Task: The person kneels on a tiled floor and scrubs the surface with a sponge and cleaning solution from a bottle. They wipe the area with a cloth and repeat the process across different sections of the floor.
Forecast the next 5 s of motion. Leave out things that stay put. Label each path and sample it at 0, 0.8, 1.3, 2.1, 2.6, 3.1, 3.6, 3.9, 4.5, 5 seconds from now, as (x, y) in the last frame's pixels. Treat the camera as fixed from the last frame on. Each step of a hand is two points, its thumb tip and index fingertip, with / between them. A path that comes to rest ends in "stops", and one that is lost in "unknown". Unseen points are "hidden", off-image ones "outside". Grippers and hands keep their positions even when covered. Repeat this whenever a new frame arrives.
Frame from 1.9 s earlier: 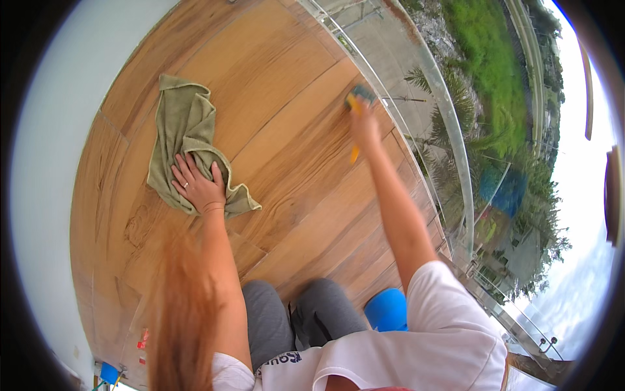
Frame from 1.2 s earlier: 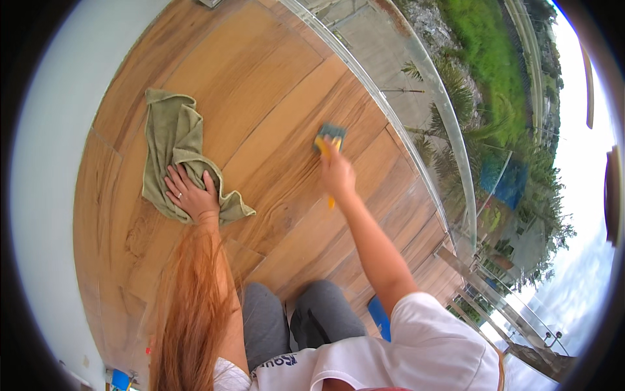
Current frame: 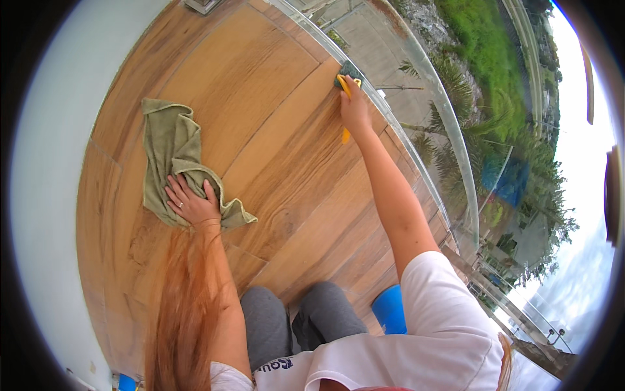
olive green cloth: hidden hidden (179, 160) (180, 161) (187, 165) (326, 124) (175, 265) (203, 328) (215, 341) (215, 341)
yellow scraper: (346, 93) (349, 103) (355, 104) (342, 108) (333, 127) (350, 244) (352, 236) (353, 212) (303, 268) (315, 296)
dark green scouring pad: (350, 74) (353, 88) (361, 91) (349, 96) (338, 116) (354, 236) (356, 236) (355, 220) (294, 284) (315, 302)
clear plastic bottle with red cap: (159, 359) (159, 359) (159, 359) (159, 359) (159, 359) (159, 359) (159, 359) (159, 359) (159, 359) (164, 345)
right hand: (343, 97)/(348, 81) (347, 107)/(351, 91) (353, 107)/(358, 93) (338, 113)/(346, 96) (327, 136)/(330, 117) (346, 252)/(348, 236) (351, 240)/(352, 226) (349, 214)/(351, 202) (300, 274)/(297, 254) (311, 303)/(324, 283)

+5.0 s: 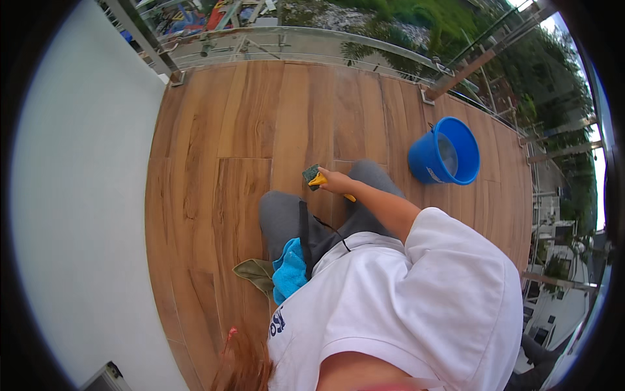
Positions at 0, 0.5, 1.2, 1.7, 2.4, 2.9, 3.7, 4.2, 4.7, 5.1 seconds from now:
yellow scraper: (320, 181) (331, 165) (393, 149) (431, 191) (409, 181) (350, 155) (343, 88) (328, 93) (319, 93) (314, 82)
dark green scouring pad: (312, 175) (326, 154) (397, 136) (423, 176) (414, 170) (334, 179) stops
clear plastic bottle with red cap: (230, 339) (203, 318) (282, 143) (293, 148) stops
blue bucket with water: (444, 153) (444, 153) (443, 162) (460, 164) (458, 154) stops
left hand: (207, 315)/(197, 323) (199, 311)/(190, 316) (266, 151)/(254, 139) (284, 152)/(272, 139) (299, 170)/(265, 156) (296, 197)/(255, 197) (303, 203)/(263, 201) (284, 227)/(260, 215) (302, 204)/(264, 199) (306, 199)/(267, 201)
right hand: (320, 187)/(319, 166) (331, 172)/(334, 153) (391, 154)/(400, 141) (432, 198)/(432, 185) (407, 180)/(411, 177) (352, 159)/(351, 155) (343, 86)/(343, 84) (330, 94)/(329, 91) (320, 94)/(319, 91) (317, 85)/(315, 81)

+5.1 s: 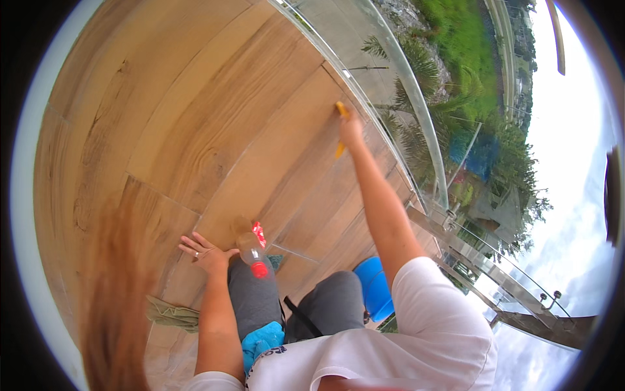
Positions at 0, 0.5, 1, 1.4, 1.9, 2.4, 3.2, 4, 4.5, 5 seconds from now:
olive green cloth: (173, 315) (173, 315) (173, 315) (173, 315) (173, 315) (263, 323) (271, 346) (271, 346) (268, 334) (269, 322)
yellow scraper: (342, 113) (318, 116) (298, 162) (304, 145) (296, 152) (255, 199) (295, 191) (213, 318) (280, 300) (265, 308)
clear plastic bottle with red cap: (251, 247) (251, 247) (251, 247) (251, 247) (251, 247) (257, 249) (253, 232) (206, 339) (200, 351) (236, 347)
left hand: (235, 251)/(190, 232) (226, 246)/(185, 228) (238, 234)/(191, 209) (255, 240)/(226, 245) (192, 273)/(172, 278) (286, 320)/(283, 311) (257, 315)/(241, 305) (211, 331)/(195, 331) (202, 349)/(197, 351) (247, 348)/(229, 342)
right hand: (341, 123)/(345, 112) (316, 122)/(317, 108) (300, 164)/(293, 152) (304, 147)/(298, 134) (294, 155)/(284, 144) (258, 214)/(243, 195) (239, 200)/(246, 175) (219, 320)/(203, 317) (288, 302)/(277, 297) (267, 305)/(261, 304)

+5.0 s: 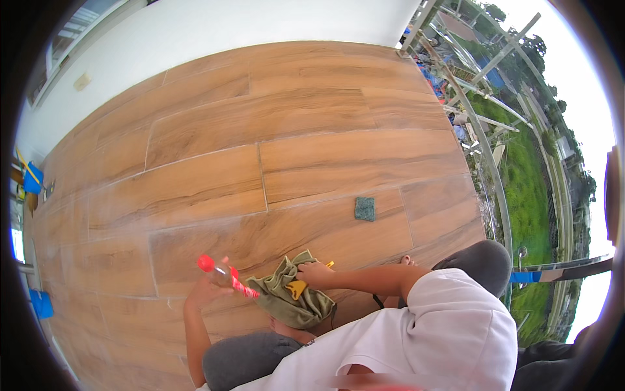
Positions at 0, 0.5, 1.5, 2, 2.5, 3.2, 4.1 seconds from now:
olive green cloth: (293, 296) (244, 257) (113, 221) stops
yellow scraper: (298, 287) (239, 222) (244, 207) (188, 155) (162, 174) (171, 153) (183, 202)
dark green scouring pad: (364, 208) (364, 208) (242, 213) (186, 157) (167, 194) stops
clear plastic bottle with red cap: (221, 275) (228, 269) (141, 263) (131, 265) (102, 218) (114, 172) (136, 149)
left hand: (231, 292)/(225, 261) (239, 290)/(229, 264) (157, 264)/(151, 271) (151, 272)/(146, 272) (119, 230)/(112, 233) (136, 187)/(128, 192) (153, 165)/(144, 166)
right hand: (306, 283)/(300, 277) (241, 230)/(238, 219) (256, 200)/(251, 194) (197, 155)/(194, 154) (169, 173)/(163, 168) (176, 152)/(173, 158) (191, 192)/(184, 208)

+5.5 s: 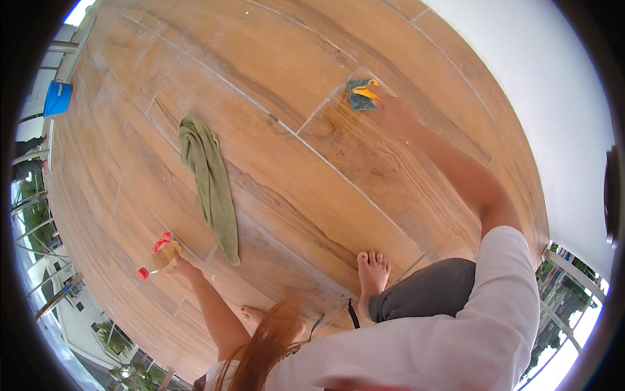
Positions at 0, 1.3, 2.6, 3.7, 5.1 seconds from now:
yellow scraper: (367, 91) (320, 96) (340, 76) (314, 87) (348, 59)
dark green scouring pad: (361, 95) (311, 97) (333, 75) (307, 86) (341, 59)
left hand: (172, 247)/(167, 259) (227, 201)/(209, 187) (227, 202)/(208, 188) unknown
right hand: (374, 109)/(366, 95) (332, 94)/(327, 95) (349, 88)/(343, 77) (327, 83)/(326, 79) (361, 76)/(348, 62)

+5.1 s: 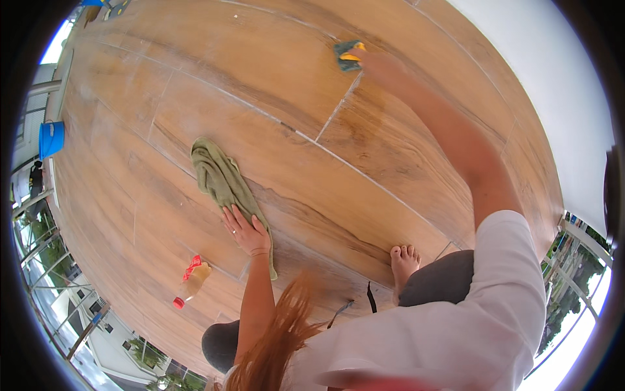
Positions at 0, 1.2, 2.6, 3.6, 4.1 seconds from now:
yellow scraper: (353, 54) (335, 98) (360, 97) (373, 109) (355, 102)
dark green scouring pad: (347, 55) (327, 99) (352, 98) (365, 112) (346, 103)
right hand: (370, 70)/(353, 57) (348, 104)/(334, 92) (373, 122)/(361, 107) (371, 126)/(367, 119) (371, 125)/(355, 115)

